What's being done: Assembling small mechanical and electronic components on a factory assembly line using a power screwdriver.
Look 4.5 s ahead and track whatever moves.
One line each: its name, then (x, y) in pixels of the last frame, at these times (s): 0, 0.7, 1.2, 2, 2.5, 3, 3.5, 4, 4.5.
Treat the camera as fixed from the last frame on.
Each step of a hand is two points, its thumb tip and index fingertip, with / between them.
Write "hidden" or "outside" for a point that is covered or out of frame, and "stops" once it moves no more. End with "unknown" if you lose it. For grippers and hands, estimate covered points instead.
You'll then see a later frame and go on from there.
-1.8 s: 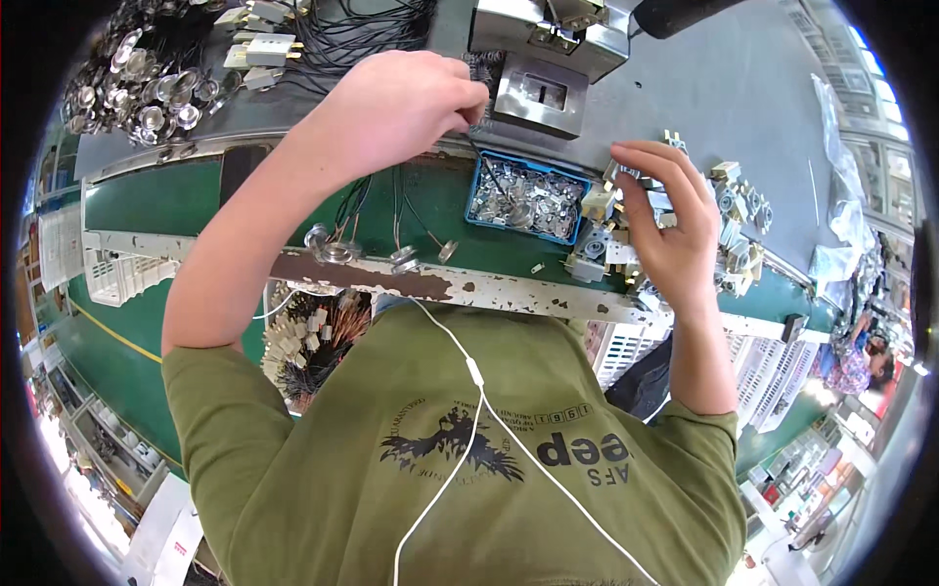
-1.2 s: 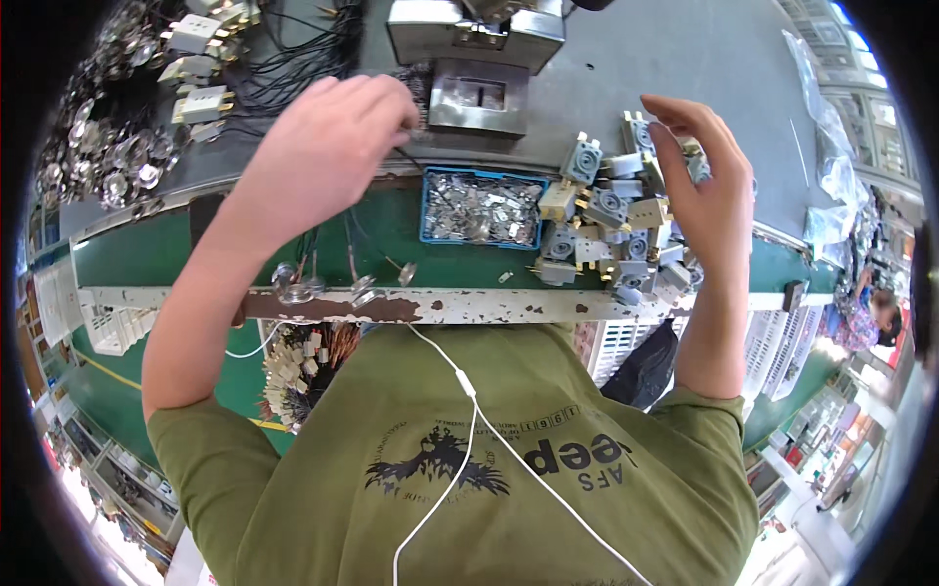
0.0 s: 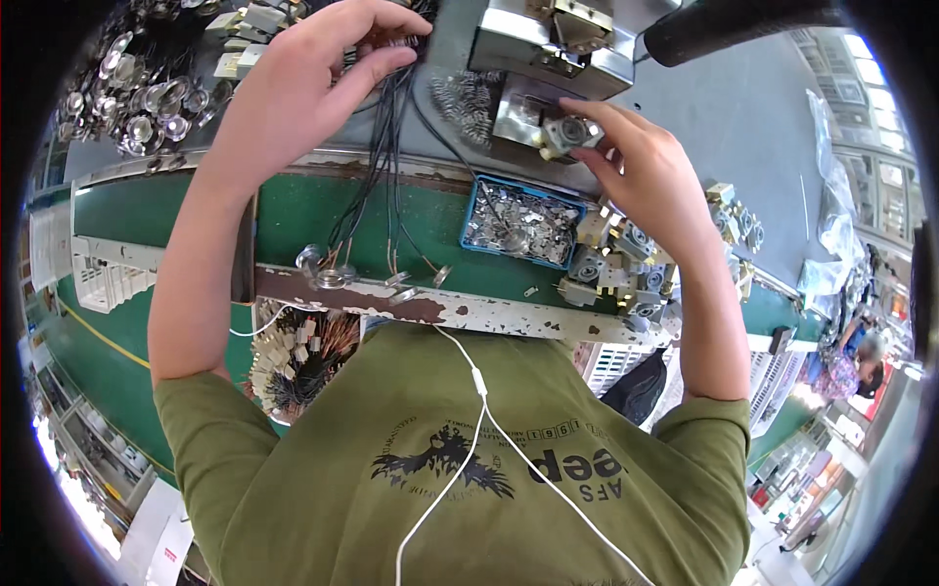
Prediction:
gray thermostat housing with brass terminals: (569, 133) (541, 112) (550, 116) stops
round metal disc with black lead: (516, 240) (516, 240) (489, 181) (580, 172) (626, 215) (609, 166) (601, 130) (561, 153) (549, 171)
left hand: (395, 63)/(410, 35) (400, 76)/(423, 51) (423, 74)/(431, 54) (528, 109)/(551, 98) (538, 122)/(543, 100) (513, 154)/(526, 139) (524, 142)/(518, 129) (471, 136)/(494, 124) (507, 165)/(491, 135)
right hand: (567, 157)/(559, 114) (558, 132)/(552, 101) (501, 215)/(516, 209) (587, 194)/(574, 159) (588, 230)/(599, 177) (589, 179)/(580, 149) (610, 138)/(599, 103) (562, 154)/(539, 125) (541, 187)/(531, 143)

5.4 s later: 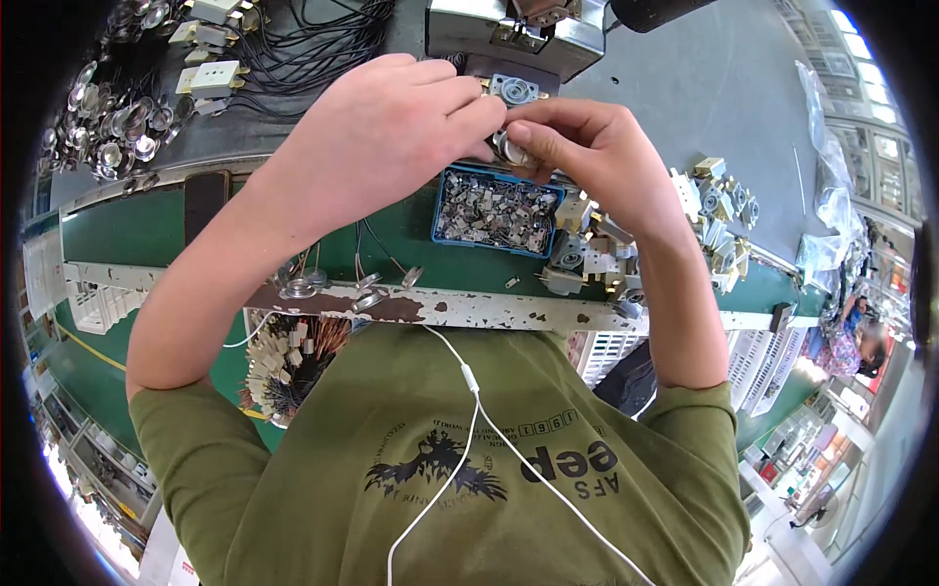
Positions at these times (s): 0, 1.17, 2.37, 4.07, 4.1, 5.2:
round metal disc with black lead: (512, 146) (505, 95) (517, 99) stops
black power screwdriver: (653, 10) (655, 8) outside (727, 21) (726, 21) (735, 26)
left hand: (475, 147)/(466, 123) (483, 106)/(507, 82) (489, 113)/(511, 81) stops

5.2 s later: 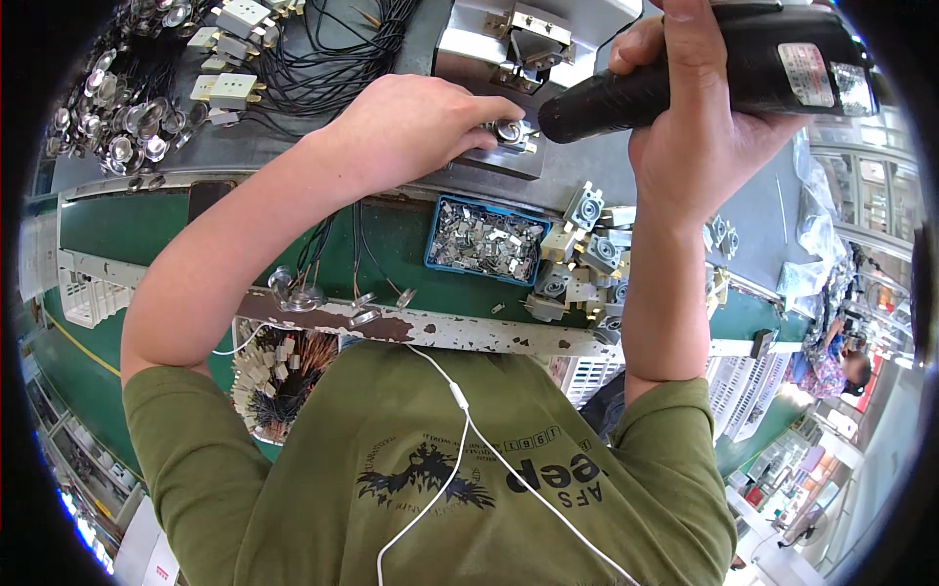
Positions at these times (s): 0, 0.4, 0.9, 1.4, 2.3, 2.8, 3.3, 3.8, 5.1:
black power screwdriver: (712, 70) (703, 62) (700, 59) (701, 60) (703, 70) (696, 62) (666, 87) (696, 111) outside
left hand: (485, 145)/(505, 115) (483, 143)/(504, 114) (481, 145)/(504, 115) (481, 142)/(504, 115) (483, 140)/(504, 111) (484, 139)/(508, 113) (468, 143)/(495, 111) (467, 248)/(464, 245) (473, 244)/(487, 234)
right hand: (744, 28)/(721, 6) (763, 36)/(749, 20) outside outside outside outside outside (754, 62)/(770, 48) unknown

